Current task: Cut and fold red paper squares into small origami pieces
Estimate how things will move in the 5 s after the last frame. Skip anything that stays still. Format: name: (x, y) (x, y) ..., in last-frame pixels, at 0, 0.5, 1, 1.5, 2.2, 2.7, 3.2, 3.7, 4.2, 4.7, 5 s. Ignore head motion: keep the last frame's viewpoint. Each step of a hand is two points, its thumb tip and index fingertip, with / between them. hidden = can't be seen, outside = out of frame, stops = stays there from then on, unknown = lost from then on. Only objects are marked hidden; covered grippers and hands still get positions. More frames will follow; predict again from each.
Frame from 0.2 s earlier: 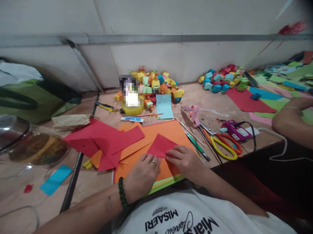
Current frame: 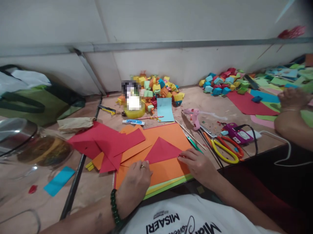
creased red paper square: (161, 152) (163, 153) (165, 154) (168, 162) (166, 158) (161, 154) (163, 158) (164, 157) (164, 157) (164, 150) (164, 148)
left hand: (148, 168)/(148, 166) (152, 166)/(150, 156) (153, 168)/(160, 161) (156, 176)/(164, 168) (150, 170)/(158, 169) (152, 158)/(147, 164) (152, 160)/(143, 168) (153, 160)/(145, 165) (154, 157)/(153, 144) (154, 145)/(145, 153) (152, 144)/(144, 152)
right hand: (186, 159)/(177, 159) (193, 160)/(181, 159) (188, 164)/(181, 159) (190, 167)/(180, 167) (187, 165)/(183, 168) (174, 153)/(174, 144) (176, 162)/(174, 158) (176, 156)/(174, 141) (174, 157)/(175, 153) (174, 147)/(178, 143) (176, 144)/(179, 139)

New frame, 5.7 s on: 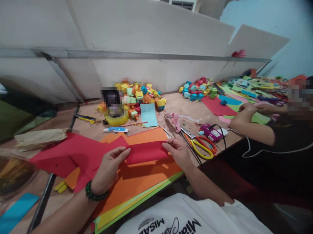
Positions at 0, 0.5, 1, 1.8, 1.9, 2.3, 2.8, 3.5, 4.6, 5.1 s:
creased red paper square: (147, 153) (147, 153) (150, 154) (148, 153) (148, 154) (150, 153) (149, 154) (149, 155) (149, 160) (147, 160)
left hand: (133, 149)/(128, 152) (134, 150)/(130, 153) (132, 152)/(130, 156) (133, 153)/(129, 154) (132, 153)/(129, 153) (131, 153)/(128, 153) (130, 153)/(127, 157) (130, 155)/(126, 160) (130, 167)/(145, 164) (127, 173)/(144, 172)
right hand: (161, 143)/(162, 146) (162, 144)/(163, 144) (165, 145)/(166, 146) (164, 143)/(165, 146) (166, 143)/(166, 146) (166, 144)/(167, 146) (165, 144)/(166, 146) (165, 142)/(166, 148) (160, 150)/(159, 150) (148, 170)/(147, 172)

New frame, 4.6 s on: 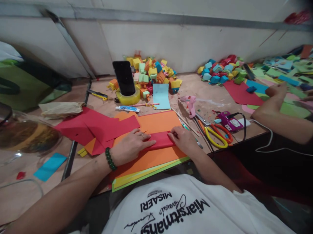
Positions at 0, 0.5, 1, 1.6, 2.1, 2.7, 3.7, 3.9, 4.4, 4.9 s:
creased red paper square: (158, 140) (156, 140) (157, 141) (158, 140) (157, 140) (157, 141) (157, 141) (158, 140) (162, 145) (158, 151)
left hand: (140, 144)/(154, 143) (138, 149)/(153, 150) (138, 150)/(154, 150) (146, 156)/(156, 153) (150, 155)/(157, 151) (137, 163)/(146, 154) (146, 151)/(136, 131) (145, 151)/(140, 137) (145, 153)/(143, 140) (139, 152)/(153, 148)
right hand: (170, 133)/(169, 132) (157, 149)/(157, 151) unknown

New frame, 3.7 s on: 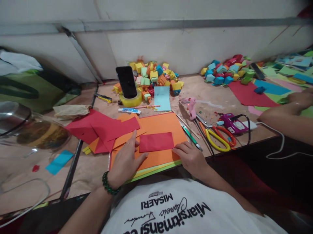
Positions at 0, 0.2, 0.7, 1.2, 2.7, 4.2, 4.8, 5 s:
creased red paper square: (156, 142) (157, 141) (161, 146) (154, 152) (158, 149) (159, 145) stops
left hand: (144, 151)/(136, 132) (144, 151)/(140, 137) (144, 153)/(142, 140) (135, 151)/(148, 148) (144, 156)/(153, 147) (146, 164)/(150, 152) (145, 168)/(148, 153) (150, 168)/(154, 154)
right hand: (180, 150)/(172, 152) (178, 147)/(172, 148) (168, 148)/(170, 143) (166, 147)/(161, 149) (153, 139)/(154, 142) (174, 154)/(167, 157) (181, 154)/(173, 158) (166, 156)/(161, 157)

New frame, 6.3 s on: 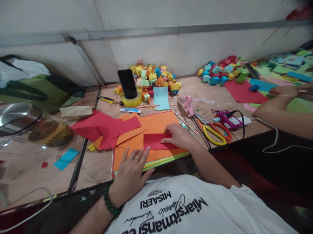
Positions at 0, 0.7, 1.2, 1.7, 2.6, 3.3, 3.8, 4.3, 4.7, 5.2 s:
creased red paper square: (160, 142) (152, 144) (160, 146) (160, 140) (160, 140) (157, 137) (159, 135) (160, 136) stops
left hand: (149, 164)/(149, 147) (148, 154)/(146, 134) (143, 155)/(147, 157) (148, 144)/(148, 148) (149, 142)/(144, 144) (149, 134)/(141, 142) (148, 135)/(142, 143) (147, 135)/(142, 144) (147, 135)/(139, 145) (146, 135)/(137, 145)
right hand: (161, 140)/(165, 134) (163, 142)/(159, 144) (175, 145)/(168, 145) (171, 144)/(172, 147) (166, 139)/(170, 137) (168, 130)/(172, 126) (171, 128)/(174, 123) (173, 127)/(176, 127) (172, 128)/(175, 128) (170, 128)/(174, 129)

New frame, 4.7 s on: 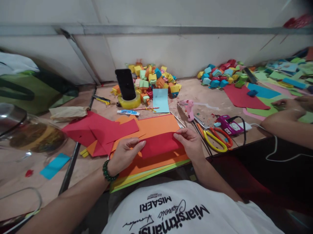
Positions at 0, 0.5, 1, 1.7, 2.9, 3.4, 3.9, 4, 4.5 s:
creased red paper square: (159, 144) (159, 145) (156, 147) (155, 147) (157, 147) (157, 147) (156, 147) (157, 147) (157, 156)
left hand: (147, 142)/(138, 153) (145, 142)/(135, 153) (143, 143)/(140, 147) (145, 155)/(155, 157) (140, 170)/(148, 160) (142, 172)/(149, 161) (139, 174)/(145, 161) (138, 173)/(145, 161) (144, 160)/(144, 143)
right hand: (173, 134)/(177, 134) (171, 134)/(175, 135) (168, 139)/(166, 131) (160, 152)/(157, 156) (178, 154)/(173, 159) (165, 161)/(165, 161) unknown

